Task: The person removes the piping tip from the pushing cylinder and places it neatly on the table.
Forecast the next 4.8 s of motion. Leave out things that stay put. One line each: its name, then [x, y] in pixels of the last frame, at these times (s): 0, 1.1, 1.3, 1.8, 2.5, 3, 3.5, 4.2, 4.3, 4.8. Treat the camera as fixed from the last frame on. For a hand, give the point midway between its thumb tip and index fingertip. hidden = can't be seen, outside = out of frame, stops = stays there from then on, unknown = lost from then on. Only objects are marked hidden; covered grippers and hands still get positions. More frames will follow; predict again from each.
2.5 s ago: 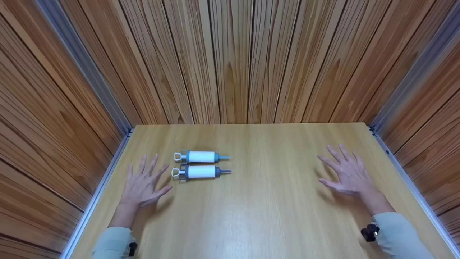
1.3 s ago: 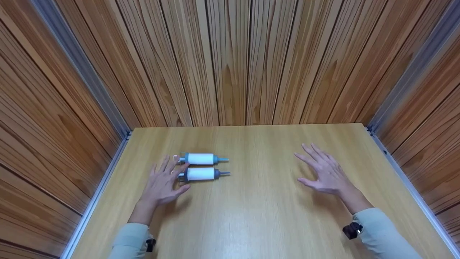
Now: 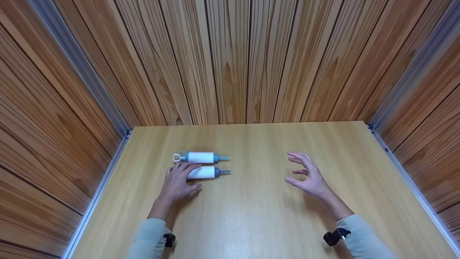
white piping cylinder with plunger: [198, 173] [200, 175] [201, 175] [202, 174] [209, 172] [214, 171] [221, 172] [228, 173] [230, 174] [236, 178]
grey piping tip: [220, 172] [223, 172] [222, 172] [225, 170] [233, 168] [238, 167] [246, 170] [255, 171] [256, 172] [263, 178]
left hand: [205, 175] [205, 176] [205, 176] [207, 175] [215, 172] [218, 172] [227, 173] [234, 174] [236, 175] [241, 180]
right hand: [290, 166] [290, 168] [290, 168] [287, 170] [281, 171] [278, 174] [276, 175] [272, 174] [272, 175] [270, 179]

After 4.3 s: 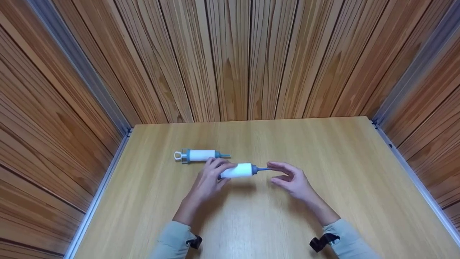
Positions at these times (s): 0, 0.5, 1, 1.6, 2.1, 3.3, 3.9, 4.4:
white piping cylinder with plunger: [231, 171] [238, 176] [242, 178] [242, 178] [243, 181] [247, 184] stops
grey piping tip: [258, 169] [265, 175] [270, 178] [271, 179] [271, 180] [277, 183] stops
left hand: [237, 172] [243, 177] [248, 179] [248, 181] [251, 182] [257, 186] stops
right hand: [274, 172] [272, 177] [270, 178] [271, 179] [271, 181] [275, 183] stops

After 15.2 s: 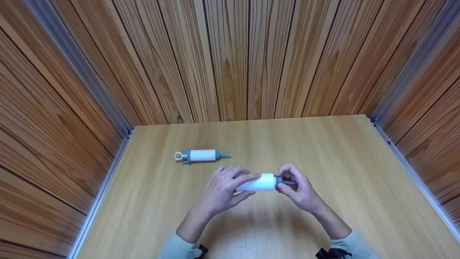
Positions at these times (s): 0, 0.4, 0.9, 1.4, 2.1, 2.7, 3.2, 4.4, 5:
right hand: [281, 181] [280, 182] [280, 181] [281, 181] [281, 181] [280, 181] [281, 180] [286, 182] [292, 180]

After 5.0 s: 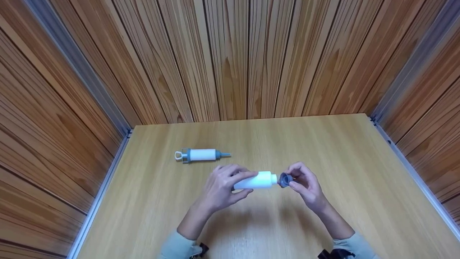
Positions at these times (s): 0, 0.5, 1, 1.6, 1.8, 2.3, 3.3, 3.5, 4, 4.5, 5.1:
white piping cylinder with plunger: [248, 181] [248, 174] [252, 169] [250, 168] [248, 167] [244, 169] stops
left hand: [258, 182] [258, 176] [262, 170] [259, 168] [257, 168] [253, 169] [249, 170] stops

